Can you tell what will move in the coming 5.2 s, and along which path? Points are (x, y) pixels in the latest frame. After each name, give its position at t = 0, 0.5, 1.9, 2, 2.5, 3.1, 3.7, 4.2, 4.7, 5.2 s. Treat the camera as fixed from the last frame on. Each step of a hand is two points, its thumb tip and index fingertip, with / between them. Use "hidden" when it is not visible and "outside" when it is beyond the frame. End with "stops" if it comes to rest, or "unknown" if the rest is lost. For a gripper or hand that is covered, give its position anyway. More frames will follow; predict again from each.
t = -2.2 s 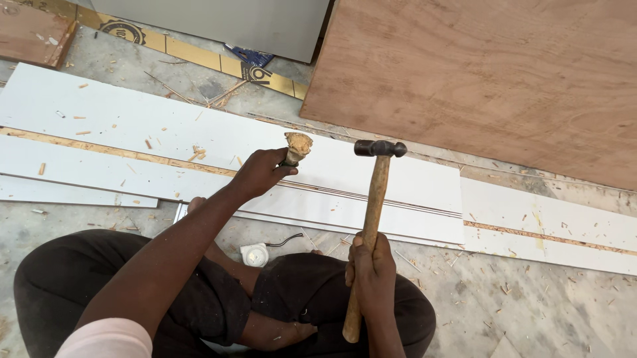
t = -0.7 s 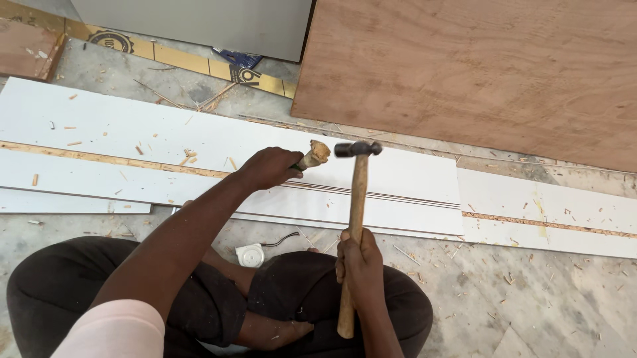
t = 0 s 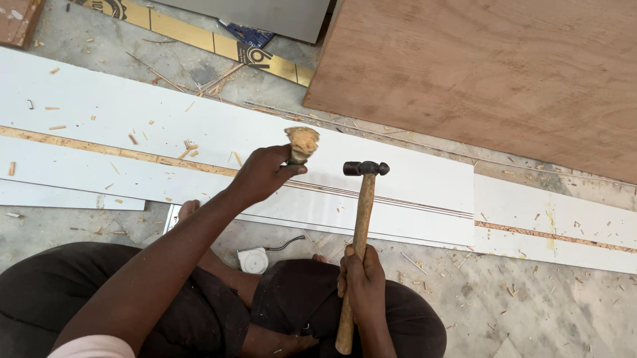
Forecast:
ball-peen hammer with wooden handle: (360, 237) (357, 234) (362, 225) (374, 227) (368, 233) (402, 225) (464, 223) (444, 224) (393, 233) (380, 234)
chisel with worn wooden handle: (297, 158) (306, 166) (314, 161) (314, 160) (312, 159) (299, 157) (307, 165) (302, 157) (302, 169) (287, 158)
left hand: (305, 169)/(296, 164) (311, 174)/(302, 169) (316, 171)/(312, 160) (317, 171)/(312, 159) (315, 168)/(310, 158) (303, 167)/(297, 161) (309, 175)/(302, 166) (305, 166)/(299, 159) (304, 178)/(296, 170) (294, 168)/(291, 158)
right hand: (350, 246)/(345, 256) (346, 244)/(343, 253) (348, 246)/(350, 255) (361, 245)/(362, 253) (361, 245)/(359, 253) (388, 245)/(379, 252) (416, 260)/(416, 257) (413, 252)/(406, 252) (376, 254)/(368, 261) (364, 257)/(359, 264)

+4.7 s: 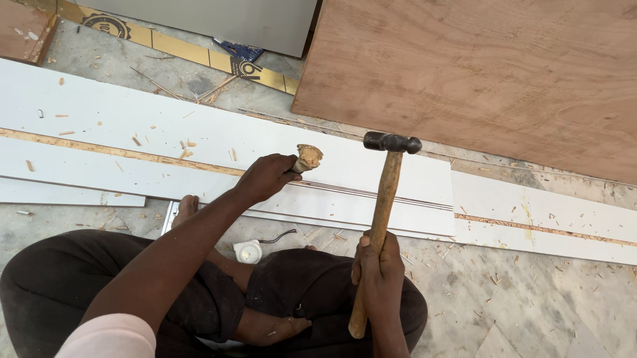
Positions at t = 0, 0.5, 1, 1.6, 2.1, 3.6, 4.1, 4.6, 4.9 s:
ball-peen hammer with wooden handle: (381, 217) (370, 219) (366, 219) (347, 221) (366, 241) (368, 240) (387, 241) (351, 243) (372, 242)
chisel with worn wooden handle: (298, 168) (284, 159) (287, 160) (300, 165) (302, 164) (315, 176) (313, 176) (299, 185) (300, 167)
left hand: (300, 177)/(293, 169) (290, 167)/(287, 159) (295, 169)/(290, 161) (301, 171)/(295, 163) (306, 172)/(301, 164) (308, 183)/(310, 176) (306, 186)/(307, 177) (291, 185)/(292, 184) (295, 176)/(294, 170)
right hand: (366, 236)/(360, 244) (356, 240)/(352, 247) (353, 240)/(348, 246) (335, 240)/(338, 247) (360, 240)/(352, 245) (358, 248)/(354, 250) (372, 245)/(370, 245) (342, 247)/(338, 250) (361, 242)/(357, 247)

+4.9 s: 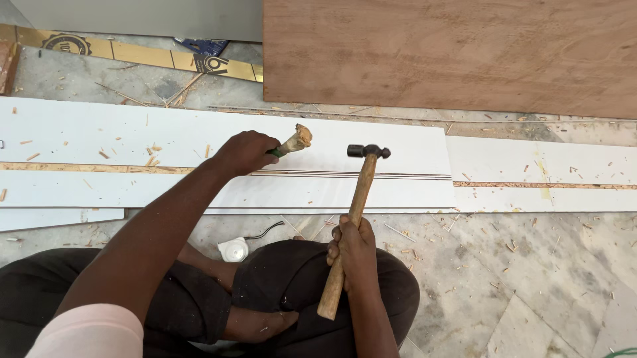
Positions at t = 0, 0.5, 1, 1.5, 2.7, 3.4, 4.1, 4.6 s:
ball-peen hammer with wooden handle: (355, 216) (348, 213) (360, 216) (357, 214) (335, 222) (362, 215) (335, 218) (367, 212)
chisel with worn wooden handle: (279, 151) (290, 162) (292, 163) (280, 156) (284, 161) (274, 154) (281, 159) (281, 160)
left hand: (274, 161)/(273, 156) (284, 169)/(286, 163) (284, 170)/(286, 164) (274, 165)/(273, 160) (280, 169)/(280, 162) (270, 164)/(267, 158) (278, 168)/(277, 162) (276, 169)/(277, 160)
right hand: (343, 218)/(341, 224) (337, 222)/(333, 223) (348, 218)/(343, 223) (345, 220)/(340, 220) (323, 231)/(321, 233) (349, 222)/(343, 223) (324, 231)/(320, 231) (349, 229)/(345, 221)

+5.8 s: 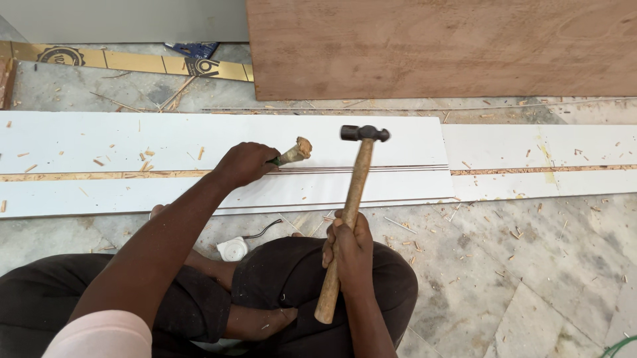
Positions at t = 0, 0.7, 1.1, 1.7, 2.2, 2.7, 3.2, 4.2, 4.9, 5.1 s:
ball-peen hammer with wooden handle: (351, 207) (356, 205) (334, 216) (340, 216) (354, 214) (342, 210) (344, 208) (345, 206) (343, 205) (339, 207)
chisel with worn wooden handle: (280, 160) (277, 160) (280, 159) (284, 165) (236, 151) (277, 141) (276, 142) (272, 141) (275, 143) (278, 143)
left hand: (275, 168)/(276, 161) (275, 169)/(275, 160) (276, 168)/(276, 161) (278, 173)/(278, 166) (233, 159)/(231, 154) (278, 150)/(275, 142) stops
right hand: (338, 221)/(333, 218) (340, 224)/(337, 216) (324, 236)/(321, 230) (326, 227)/(324, 224) (339, 221)/(337, 221) (331, 217)/(329, 215) (332, 216)/(330, 214) (333, 214)/(331, 212) (331, 216)/(330, 212) (327, 217)/(327, 214)

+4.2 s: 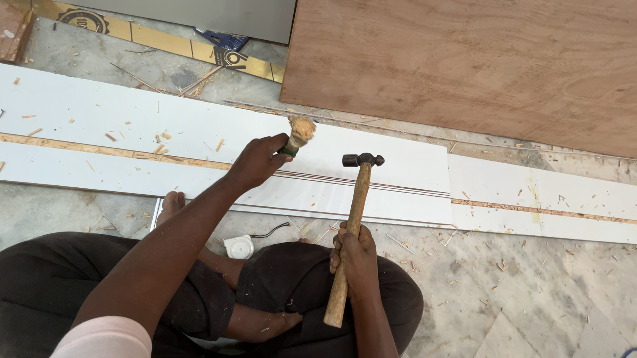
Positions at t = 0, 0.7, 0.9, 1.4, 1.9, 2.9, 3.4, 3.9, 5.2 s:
ball-peen hammer with wooden handle: (354, 224) (353, 222) (349, 223) (359, 199) (476, 146) (417, 169) (350, 209) (363, 219) (386, 220)
chisel with worn wooden handle: (291, 148) (294, 150) (296, 151) (292, 150) (291, 148) (294, 150) (299, 151) (300, 149) (309, 164)
left hand: (292, 157)/(286, 151) (294, 159)/(289, 152) (293, 159)/(291, 151) (294, 158)/(288, 152) (292, 158)/(287, 151) (292, 158)/(288, 151) (296, 160)/(294, 151) (299, 159)/(296, 151) (302, 172)/(303, 165)
right hand: (342, 230)/(339, 227) (341, 231)/(338, 227) (337, 232)/(335, 228) (344, 232)/(349, 220) (417, 212)/(429, 194) (373, 212)/(383, 202) (340, 226)/(343, 225) (350, 231)/(348, 236) (369, 230)/(364, 231)

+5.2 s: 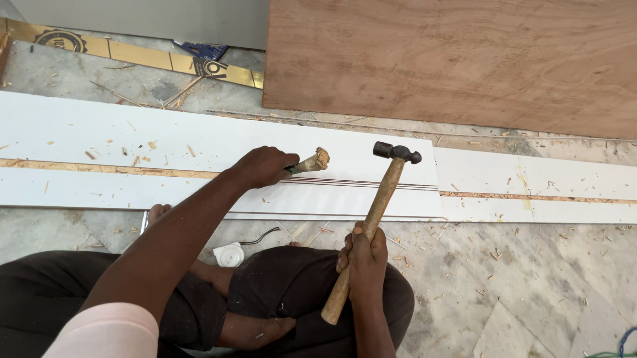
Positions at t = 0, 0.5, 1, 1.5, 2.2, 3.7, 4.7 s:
ball-peen hammer with wooden handle: (373, 219) (376, 218) (340, 228) (356, 222) (377, 211) (314, 229) (365, 217)
chisel with worn wooden handle: (297, 168) (298, 166) (292, 172) (287, 159) (288, 164) (267, 181) (284, 168)
left hand: (290, 176)/(291, 169) (292, 174)/(293, 168) (282, 173)/(286, 171) (284, 168)/(280, 161) (284, 172)/(281, 165) (259, 172)/(269, 170) (280, 175)/(277, 167)
right hand: (358, 229)/(352, 231) (353, 235)/(350, 232) (333, 235)/(332, 236) (345, 229)/(342, 230) (355, 228)/(350, 222) (314, 244)/(309, 242) (348, 232)/(344, 228)

